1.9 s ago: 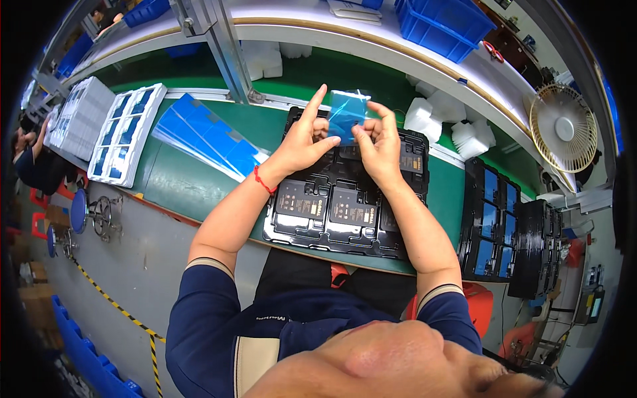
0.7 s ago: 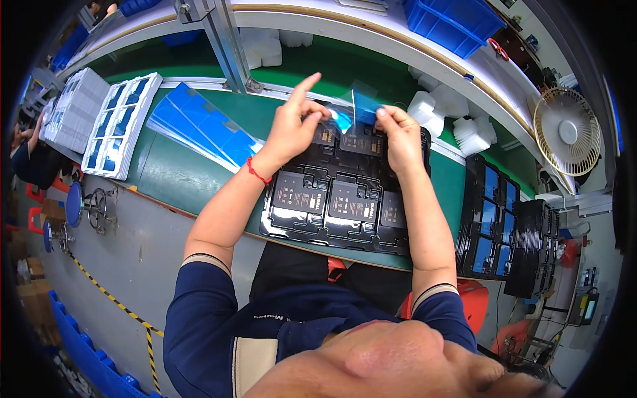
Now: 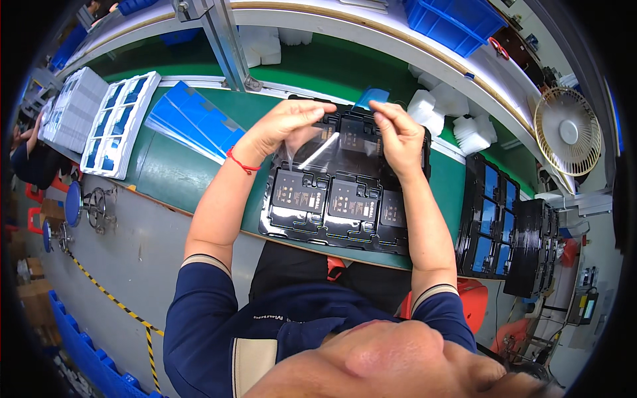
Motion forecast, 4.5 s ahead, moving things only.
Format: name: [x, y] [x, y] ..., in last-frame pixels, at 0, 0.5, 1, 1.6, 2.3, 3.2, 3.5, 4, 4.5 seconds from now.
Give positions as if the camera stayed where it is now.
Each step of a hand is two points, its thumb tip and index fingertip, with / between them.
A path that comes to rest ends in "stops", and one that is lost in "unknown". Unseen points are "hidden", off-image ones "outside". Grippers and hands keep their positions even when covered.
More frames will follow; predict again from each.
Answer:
blue protective film: [372, 99] [339, 101] [365, 112] [406, 146] [406, 148] [402, 148] [409, 152] stops
clear plastic backing strip: [323, 149] [327, 191] [328, 190] [329, 194] [328, 194] [328, 194] [329, 193] [326, 180] [401, 194]
left hand: [321, 107]/[333, 107] [323, 110]/[328, 120] [335, 128]/[338, 122] [333, 136]/[335, 127] [334, 137]/[336, 129] [333, 137]/[335, 131] [332, 136]/[334, 131] [343, 146]/[349, 137] [298, 93]/[298, 82]
right hand: [377, 115]/[373, 103] [360, 129]/[358, 111] [384, 116]/[390, 116] [421, 149]/[428, 153] [420, 150]/[426, 154] [416, 154]/[421, 154] [424, 153]/[437, 148] [317, 196]/[342, 152] [442, 243]/[437, 234]

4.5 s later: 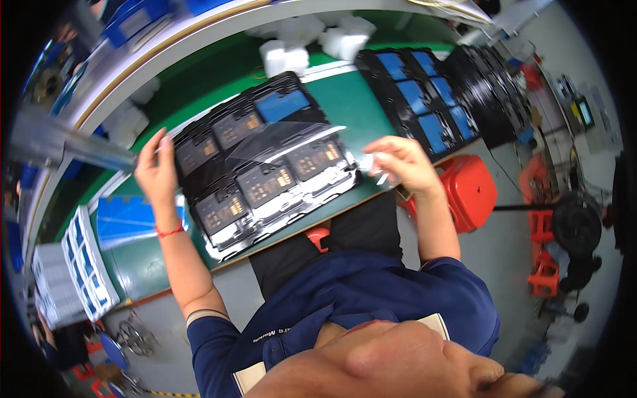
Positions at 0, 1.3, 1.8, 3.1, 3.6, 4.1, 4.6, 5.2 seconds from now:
clear backing strip with blue films: [134, 211] [134, 211] [135, 216] [148, 173] [170, 153] [174, 162] [171, 181] [189, 140]
blue protective film: hidden hidden hidden [180, 132] [212, 126] [227, 162] [231, 132] [217, 156]
left hand: [166, 139]/[162, 131] [167, 205]/[145, 200] [176, 203]/[149, 198] [186, 124]/[178, 138] [205, 134]/[188, 129] [176, 132]/[184, 116] [193, 138]/[204, 117] [195, 136]/[208, 122]
right hand: [376, 155]/[367, 150] [404, 165]/[404, 164] [399, 157]/[401, 154] [242, 130]/[227, 114] [228, 115]/[226, 107] [232, 137]/[224, 135] [237, 110]/[235, 105] [236, 147]/[231, 140]

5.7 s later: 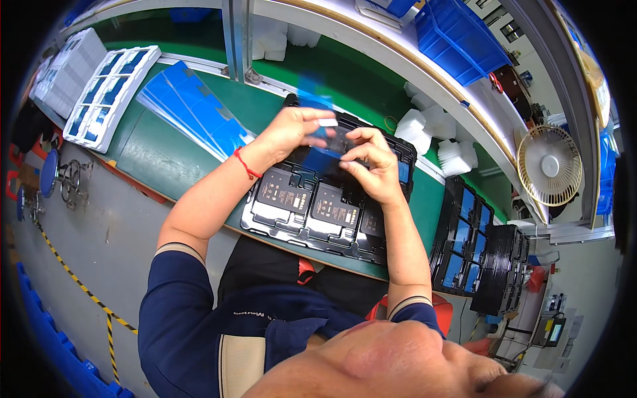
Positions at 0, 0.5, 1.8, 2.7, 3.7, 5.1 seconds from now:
clear backing strip with blue films: [318, 117] [297, 88] [295, 109] [295, 111] [327, 143] [332, 136]
blue protective film: [321, 159] [374, 132] [353, 144] [350, 145] hidden hidden
left hand: [321, 120]/[332, 115] [318, 108]/[318, 98] [299, 101]/[306, 86] [300, 101]/[307, 87] [333, 147]/[348, 104] [333, 142]/[331, 132]
right hand: [343, 166]/[346, 158] [375, 139]/[394, 118] [372, 147]/[379, 153] [367, 149]/[373, 154] [350, 144]/[368, 116] [351, 151]/[378, 113]

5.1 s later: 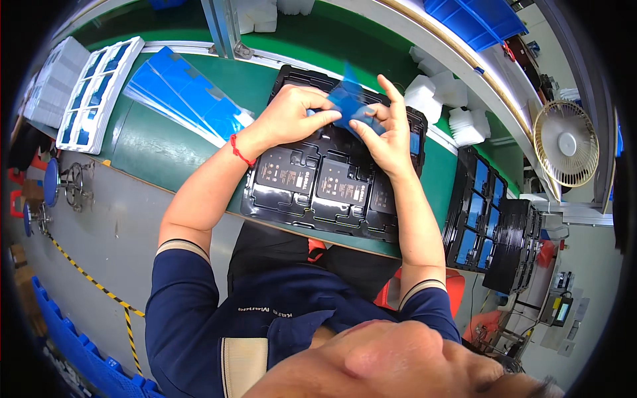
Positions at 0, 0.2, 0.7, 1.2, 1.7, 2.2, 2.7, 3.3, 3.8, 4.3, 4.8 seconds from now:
clear backing strip with blue films: [333, 107] [306, 129] [241, 86] [247, 82] [248, 81] [251, 80] [265, 82] [310, 99] [293, 79] [296, 113] [272, 118]
blue protective film: [349, 104] [347, 103] [315, 98] [301, 98] [301, 99] [300, 101] [306, 105] stops
blue protective film: hidden hidden hidden hidden hidden hidden hidden [326, 89] [395, 71] [335, 97] [398, 178]
left hand: [335, 114]/[332, 103] [332, 104]/[325, 101] [246, 47]/[250, 35] [252, 50]/[258, 39] [253, 49]/[258, 38] [253, 51]/[259, 40] [271, 58]/[277, 42] [312, 98]/[315, 96] [289, 58]/[280, 66] [312, 90]/[310, 84] [284, 63]/[285, 43]
right hand: [356, 122]/[383, 79] [366, 111]/[371, 107] [342, 100]/[347, 105] [326, 96]/[333, 100] [326, 97]/[332, 101] [326, 101]/[331, 102] [339, 90]/[352, 75] [332, 96]/[337, 84] [392, 77]/[411, 61] [351, 91]/[359, 94] [416, 184]/[420, 189]

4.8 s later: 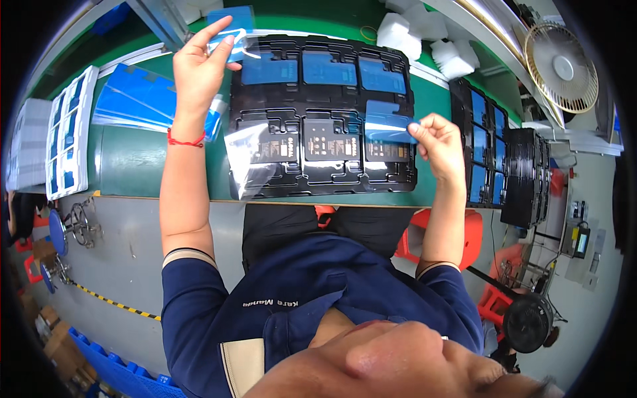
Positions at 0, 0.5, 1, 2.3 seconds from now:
blue protective film: [389, 123] [386, 144] [385, 145] [380, 144]
right hand: [410, 125]/[416, 131] [405, 144]/[412, 149] [405, 145]/[412, 152] [387, 120]/[405, 108]

